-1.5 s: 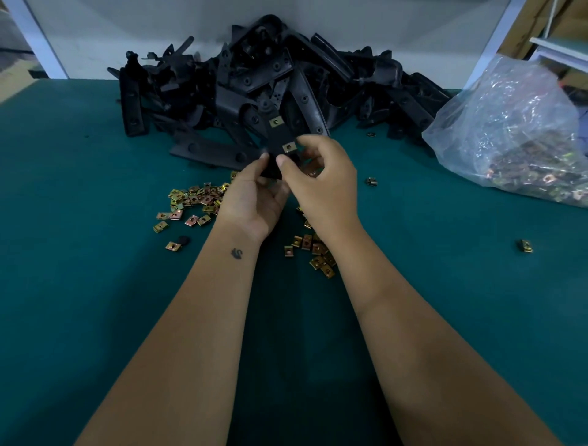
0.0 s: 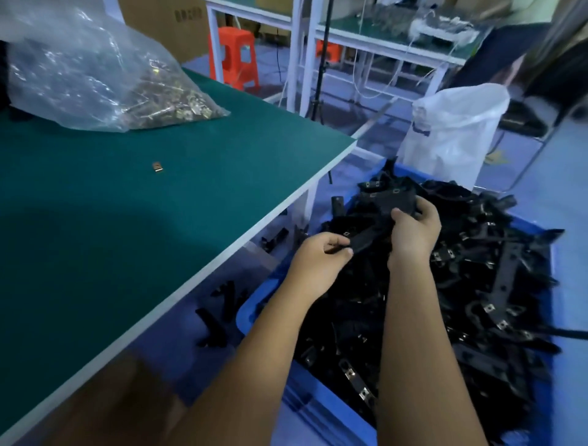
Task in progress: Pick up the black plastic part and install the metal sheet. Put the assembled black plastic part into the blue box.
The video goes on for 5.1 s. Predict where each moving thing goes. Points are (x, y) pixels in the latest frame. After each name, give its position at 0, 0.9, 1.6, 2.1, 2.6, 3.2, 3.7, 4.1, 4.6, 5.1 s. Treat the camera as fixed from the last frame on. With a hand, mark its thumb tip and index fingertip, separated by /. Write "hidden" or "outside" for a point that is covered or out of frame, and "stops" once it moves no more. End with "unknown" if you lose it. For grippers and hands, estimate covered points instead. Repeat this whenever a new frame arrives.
left hand: (351, 247)/(353, 242) (184, 152)/(194, 141) outside outside outside outside outside outside outside outside
right hand: (394, 209)/(407, 196) (209, 106)/(198, 105) outside outside outside outside outside outside outside outside

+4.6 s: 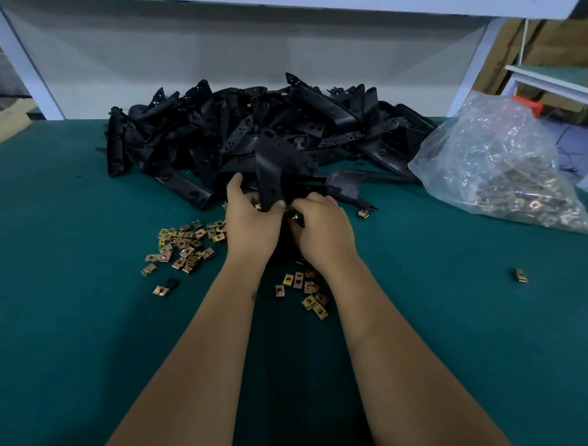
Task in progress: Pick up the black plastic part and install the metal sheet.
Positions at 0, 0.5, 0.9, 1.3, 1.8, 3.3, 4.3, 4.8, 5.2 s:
black plastic bracket: (273, 189) (267, 180) (251, 174) (256, 197) (269, 217) (269, 217) (266, 202) (271, 199) (282, 194)
copper-colored metal clip: (296, 217) (298, 194) (305, 184) (299, 184) (289, 185) (286, 180) (309, 181) stops
left hand: (280, 199)/(242, 171) (274, 196)/(267, 180) (237, 182)/(247, 168) (243, 186)/(254, 174) (279, 191)/(286, 184) (276, 187)/(286, 187) (260, 201)/(259, 190) (253, 217)/(255, 181) (258, 212)/(273, 169)
right hand: (293, 216)/(295, 218) (306, 186)/(300, 190) (302, 194)/(302, 177) (300, 191)/(300, 177) (288, 193)/(288, 184) (287, 187)/(285, 191) (314, 187)/(309, 185) (315, 189)/(310, 178) (311, 188)/(313, 180)

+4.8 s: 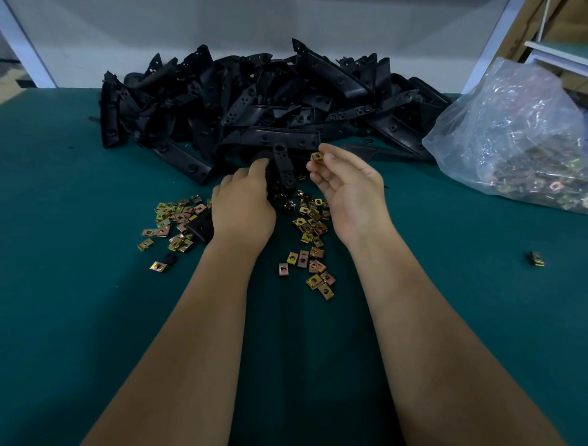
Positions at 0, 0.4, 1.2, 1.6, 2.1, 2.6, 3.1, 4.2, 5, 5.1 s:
black plastic bracket: (275, 175) (287, 169) (296, 172) (295, 173) (292, 170) (288, 171) (288, 170) (224, 144) (249, 146) (249, 147)
copper-colored metal clip: (317, 156) (317, 160) (316, 160) (314, 158) (311, 157) (308, 155) (313, 161) (237, 123) (268, 131) (267, 131)
copper-colored metal clip: hidden hidden hidden hidden hidden hidden hidden (280, 171) (289, 161) (289, 162)
left hand: (256, 193)/(259, 155) (261, 188)/(278, 141) (266, 189)/(288, 140) (263, 189)/(288, 138) (265, 188)/(289, 135) (281, 185)/(275, 141) (276, 183)/(274, 141) (218, 159)/(194, 121) (241, 163)/(220, 126) (240, 163)/(220, 128)
right hand: (322, 163)/(318, 150) (318, 162)/(321, 154) (314, 165)/(314, 157) (307, 165)/(315, 158) (305, 163)/(315, 157) (309, 156)/(318, 147) (299, 153)/(313, 180) (287, 174)/(283, 171) (294, 168)/(288, 160) (294, 169)/(288, 161)

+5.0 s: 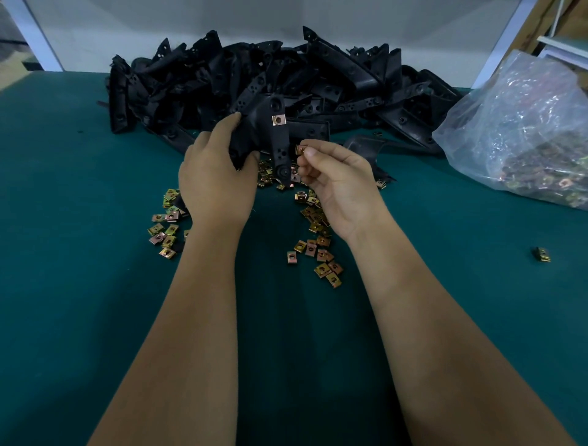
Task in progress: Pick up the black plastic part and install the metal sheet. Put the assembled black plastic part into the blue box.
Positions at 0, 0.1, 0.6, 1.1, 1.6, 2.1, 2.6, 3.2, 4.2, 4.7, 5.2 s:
black plastic bracket: (260, 134) (260, 134) (263, 137) (271, 140) (269, 138) (272, 139) (276, 139) (213, 105) (386, 152) outside outside
copper-colored metal clip: (279, 120) (279, 119) (282, 123) (291, 128) (288, 126) (293, 129) (296, 130) (206, 59) (372, 106) hidden hidden
copper-colored metal clip: (300, 150) (300, 151) (295, 159) (299, 161) (294, 159) (295, 161) (297, 163) (247, 79) (347, 133) outside hidden
left hand: (251, 150)/(232, 113) (250, 151)/(231, 114) (253, 151)/(237, 116) (262, 157)/(248, 118) (260, 154)/(246, 116) (261, 155)/(245, 115) (261, 153)/(248, 115) (230, 119)/(215, 130) (361, 138)/(342, 102) outside outside
right hand: (304, 157)/(299, 149) (304, 158)/(299, 150) (297, 163)/(300, 153) (299, 164)/(296, 154) (293, 163)/(302, 152) (283, 154)/(290, 152) (281, 155)/(297, 184) (288, 146)/(290, 140) (409, 153)/(413, 165) outside outside

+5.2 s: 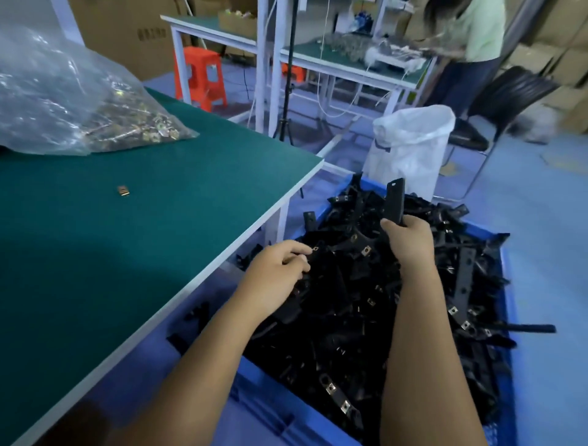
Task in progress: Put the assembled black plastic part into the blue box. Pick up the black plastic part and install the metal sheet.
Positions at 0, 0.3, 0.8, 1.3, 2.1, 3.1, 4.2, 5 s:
left hand: (302, 254)/(316, 251) (290, 246)/(308, 244) outside outside outside unknown
right hand: (383, 219)/(387, 231) (372, 216)/(386, 214) outside outside outside outside outside outside

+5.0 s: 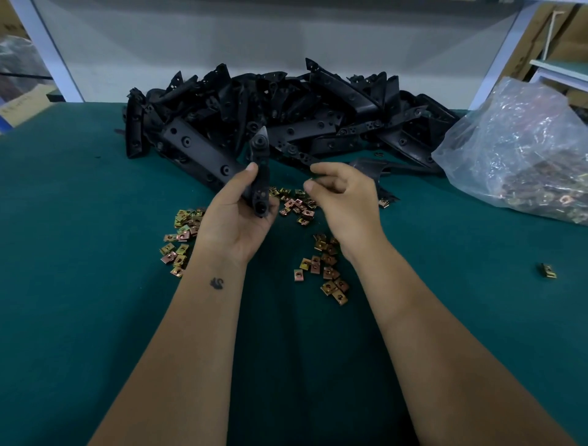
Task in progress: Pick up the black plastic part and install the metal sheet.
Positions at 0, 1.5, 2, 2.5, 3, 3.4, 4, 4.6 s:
black plastic bracket: (228, 170) (260, 171) (262, 172) (250, 170) (229, 171) (240, 170) (265, 173) (263, 174)
brass metal clip: hidden hidden hidden hidden (306, 209) (311, 179) (319, 167) (313, 169)
left hand: (260, 168)/(257, 173) (293, 181)/(285, 176) (295, 183)/(288, 175) (284, 179)/(274, 176) (262, 172)/(255, 169) (274, 175)/(268, 177) (298, 181)/(290, 177) (297, 180)/(293, 171)
right hand: (306, 184)/(307, 171) (308, 178)/(306, 168) (311, 175)/(312, 161) (334, 174)/(327, 165) (299, 219)/(295, 209) (317, 185)/(313, 173) (325, 171)/(316, 163) (313, 174)/(315, 167)

